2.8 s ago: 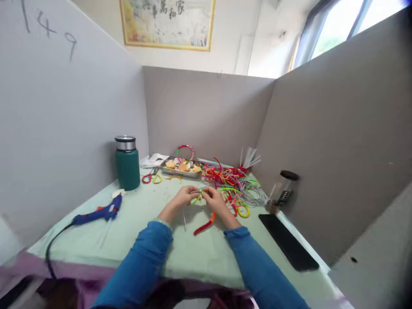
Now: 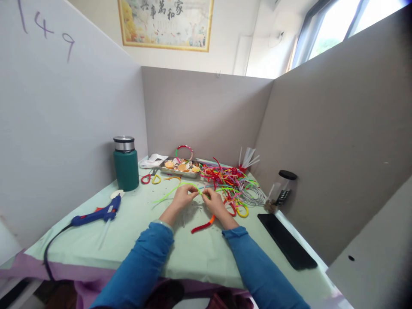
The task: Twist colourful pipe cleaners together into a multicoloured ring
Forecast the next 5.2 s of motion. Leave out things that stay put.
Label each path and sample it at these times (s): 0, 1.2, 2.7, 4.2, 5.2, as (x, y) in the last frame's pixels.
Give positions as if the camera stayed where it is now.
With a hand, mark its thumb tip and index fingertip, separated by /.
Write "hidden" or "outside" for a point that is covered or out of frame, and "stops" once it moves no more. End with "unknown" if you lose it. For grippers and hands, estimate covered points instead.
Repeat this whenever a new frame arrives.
lime green pipe cleaner: (180, 186) (176, 189) (185, 193) (188, 180) (176, 185)
left hand: (199, 193)/(198, 192) (199, 192)/(196, 197) (200, 200)/(200, 203) (202, 201)/(202, 202) (197, 196)/(197, 200)

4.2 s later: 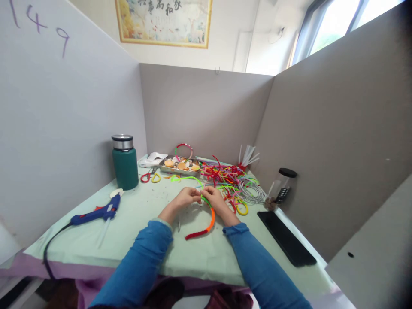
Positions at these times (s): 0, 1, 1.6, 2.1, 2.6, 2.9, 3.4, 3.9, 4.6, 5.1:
lime green pipe cleaner: (188, 179) (176, 183) (177, 181) (178, 180) (178, 181) (178, 180) (178, 181) (174, 187) (195, 164) (182, 175)
left hand: (202, 199)/(202, 201) (197, 194)/(197, 198) (197, 192)/(196, 197) (197, 192)/(196, 197) (197, 192)/(196, 197) (197, 192)/(195, 197) (197, 192)/(195, 197) (200, 197)/(198, 202) (203, 194)/(203, 193) (200, 192)/(200, 193)

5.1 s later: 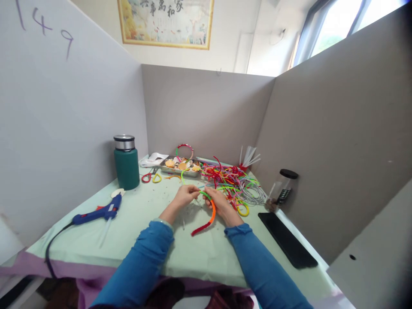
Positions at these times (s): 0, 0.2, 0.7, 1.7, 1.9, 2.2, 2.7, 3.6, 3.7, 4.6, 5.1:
headband wrapped in red, orange and green pipe cleaners: (213, 206) (213, 209) (215, 214) (215, 218) stops
lime green pipe cleaner: (183, 176) (179, 173) (190, 175) (194, 203) (194, 203) (194, 203) (195, 201) (196, 185) (197, 186) (181, 204) (200, 188)
left hand: (200, 193)/(201, 193) (199, 193)/(199, 193) (200, 194)/(199, 195) (201, 197)/(197, 202) (201, 197)/(197, 202) (199, 197)/(195, 198) (201, 196)/(197, 198) (200, 197)/(197, 197) (201, 195)/(197, 198) (195, 185)/(201, 185) (194, 184)/(197, 177)
right hand: (205, 189)/(204, 193) (203, 194)/(204, 196) (203, 194)/(202, 194) (201, 197)/(200, 198) stops

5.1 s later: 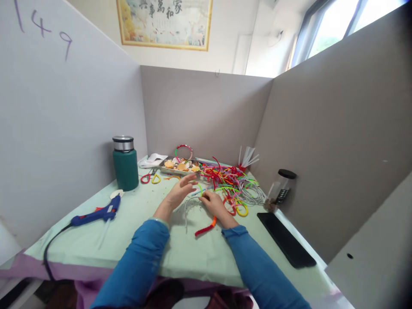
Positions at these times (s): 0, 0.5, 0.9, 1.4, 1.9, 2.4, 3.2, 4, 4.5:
lime green pipe cleaner: (200, 188) (177, 193) (170, 197) (165, 193) (169, 197) (167, 197) (182, 211) (186, 212) (189, 207)
left hand: (193, 185)/(196, 177) (199, 196)/(196, 199) (198, 192)/(193, 199) (199, 193)/(193, 199) (198, 196)/(200, 193) (197, 196)/(199, 196) (199, 197)/(193, 204) (196, 200)/(196, 200) (197, 197)/(197, 197)

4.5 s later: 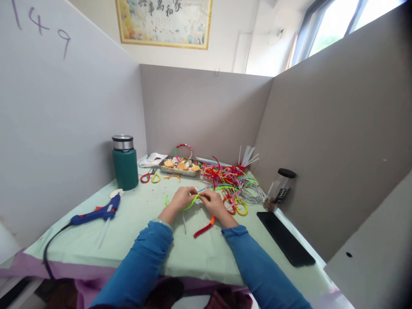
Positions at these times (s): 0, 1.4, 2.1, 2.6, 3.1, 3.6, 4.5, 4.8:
lime green pipe cleaner: (189, 206) (176, 185) (187, 191) (178, 178) (186, 179) (194, 202) (195, 205) (194, 206)
left hand: (197, 196)/(197, 196) (190, 179)/(192, 186) (196, 193)/(197, 192) (199, 193)/(198, 194) (199, 197)/(197, 195) (197, 198)/(197, 194) (197, 202)/(197, 198) (196, 201)/(196, 199)

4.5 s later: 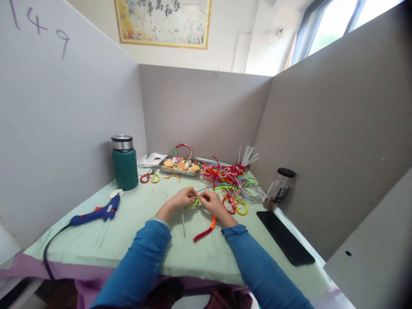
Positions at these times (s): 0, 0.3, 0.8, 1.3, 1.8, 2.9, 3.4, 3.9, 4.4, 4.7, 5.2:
lime green pipe cleaner: (194, 204) (194, 206) (191, 200) (191, 197) (180, 190) (179, 179) (193, 202) (192, 204) (192, 203) (193, 198) (189, 197)
left hand: (197, 202)/(197, 198) (196, 201)/(196, 199) (199, 194)/(196, 199) (199, 191)/(193, 197) (197, 193)/(199, 194) (197, 198)/(197, 199) (198, 199)/(194, 203) (194, 199)/(196, 199) (196, 198)/(197, 200) (196, 195)/(195, 200) (197, 191)/(195, 196)

